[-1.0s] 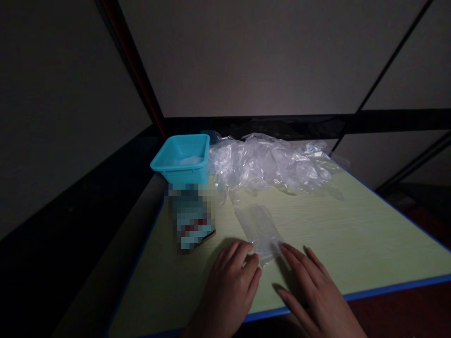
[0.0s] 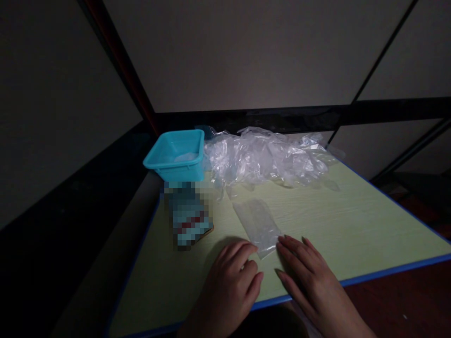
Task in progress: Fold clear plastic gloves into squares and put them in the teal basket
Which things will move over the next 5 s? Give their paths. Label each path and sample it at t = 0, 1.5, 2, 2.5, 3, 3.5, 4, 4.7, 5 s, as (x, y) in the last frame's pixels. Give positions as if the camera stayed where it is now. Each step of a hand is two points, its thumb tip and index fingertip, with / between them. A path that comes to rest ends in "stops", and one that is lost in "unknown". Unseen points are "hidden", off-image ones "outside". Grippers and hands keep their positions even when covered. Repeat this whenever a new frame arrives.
clear plastic glove: (258, 227) (260, 226) (259, 226) (260, 226) (259, 225) (260, 226) (258, 226) (260, 231) (265, 238)
left hand: (257, 271)/(261, 279) (255, 274)/(264, 237) (256, 273)/(265, 242) (257, 271)/(266, 249) (260, 272)/(268, 260) (258, 272)/(267, 263) (256, 269)/(268, 263) (249, 275)/(262, 246) (253, 283)/(264, 246)
right hand: (281, 273)/(274, 247) (277, 288)/(266, 256) (275, 292)/(264, 257) (276, 292)/(259, 260) (277, 289)/(266, 251) (280, 278)/(268, 251) (295, 254)/(281, 248) (285, 255)/(277, 252) (287, 263)/(281, 262)

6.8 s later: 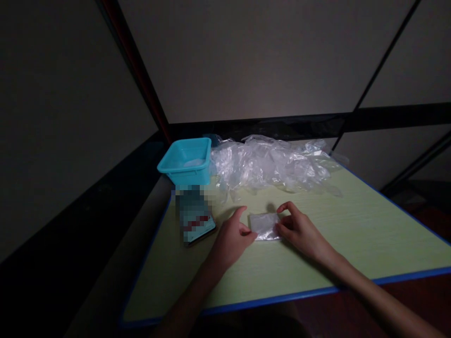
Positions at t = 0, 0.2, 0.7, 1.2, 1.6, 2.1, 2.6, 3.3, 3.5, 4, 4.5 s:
left hand: (255, 234)/(248, 208) (253, 233)/(248, 205) (251, 234)/(249, 206) (250, 232)/(249, 209) (265, 247)/(267, 221) (271, 257)/(263, 223) (275, 259)/(262, 224) (267, 249)/(262, 223) (268, 251)/(263, 224) (258, 237)/(260, 236) (262, 244)/(261, 228)
right hand: (278, 225)/(279, 215) (277, 225)/(278, 214) (266, 247)/(260, 217) (257, 261)/(258, 220) (259, 256)/(257, 220) (262, 258)/(258, 222) (272, 258)/(270, 219) (279, 241)/(270, 242) (274, 239)/(269, 241) (274, 218)/(276, 223) (268, 213)/(262, 197)

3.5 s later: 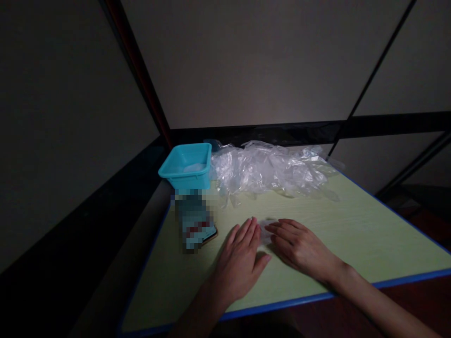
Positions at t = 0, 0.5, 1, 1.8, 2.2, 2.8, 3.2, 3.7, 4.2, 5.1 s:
clear plastic glove: (266, 232) (269, 234) (267, 235) (248, 216) (252, 216) (250, 218) (242, 202) (212, 153) (185, 171) (187, 178)
left hand: (268, 256)/(263, 229) (258, 242)/(261, 241) (263, 249)/(261, 233) (242, 224)/(222, 201) (246, 227)/(224, 202) (244, 225)/(245, 210) (229, 208)/(223, 186) (204, 198)/(206, 175) (205, 209)/(208, 181) (205, 208)/(209, 182)
right hand: (274, 244)/(270, 246) (274, 223)/(277, 228) (268, 218)/(262, 202) (264, 222)/(274, 203) (255, 221)/(257, 214) (254, 218)/(249, 210) (244, 198)/(241, 192) (213, 151)/(215, 149) (186, 165)/(181, 165) (183, 185)/(186, 184)

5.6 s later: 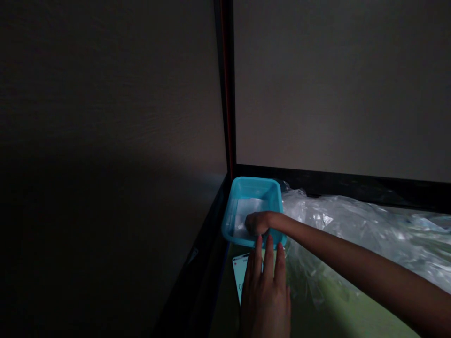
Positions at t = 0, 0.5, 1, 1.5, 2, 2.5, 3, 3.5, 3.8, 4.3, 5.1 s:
clear plastic glove: (245, 219) (256, 213) stops
clear plastic glove: hidden hidden hidden hidden (395, 258) (419, 276) outside outside outside outside outside
left hand: (272, 287)/(280, 246) (278, 277)/(282, 240) (293, 273)/(294, 244) outside outside outside outside (369, 317)/(367, 300) outside/(358, 296) outside/(375, 312) unknown
right hand: (240, 238)/(239, 232) (271, 209)/(265, 208) (381, 271)/(368, 270) (399, 287)/(393, 272) (404, 285)/(419, 307) outside/(450, 305) outside unknown

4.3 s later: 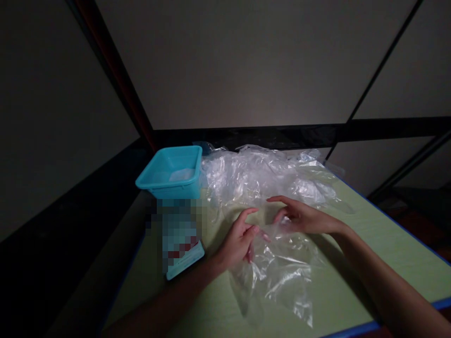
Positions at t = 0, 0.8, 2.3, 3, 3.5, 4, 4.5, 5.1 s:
clear plastic glove: (276, 270) (273, 254) (271, 265) (283, 276) (274, 278) (275, 279) (272, 276) (276, 274)
left hand: (262, 224)/(258, 212) (309, 335)/(316, 328) outside/(321, 321) unknown
right hand: (282, 235)/(266, 205) (278, 205)/(277, 207) (260, 238)/(248, 220) (249, 250)/(237, 217) (253, 268)/(247, 216) (252, 265)/(247, 213) (252, 264)/(251, 212) (248, 276)/(225, 249)

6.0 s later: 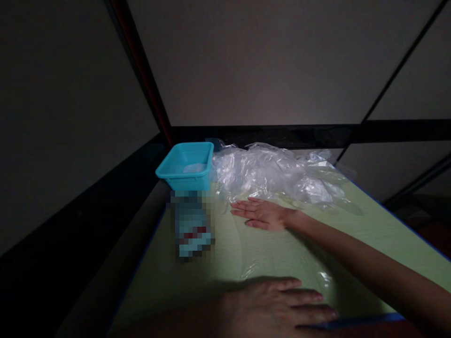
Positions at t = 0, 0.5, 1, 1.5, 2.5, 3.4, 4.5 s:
left hand: outside/(334, 337) (303, 294)/(311, 256) (299, 302)/(314, 266) (304, 320)/(315, 269) outside/(329, 296) outside/(332, 319) outside/(335, 326)
right hand: (247, 226)/(232, 213) (246, 225)/(231, 214) (247, 217)/(231, 210) (248, 221)/(232, 212) (250, 213)/(235, 205) (291, 229)/(276, 208) (293, 224)/(279, 205)

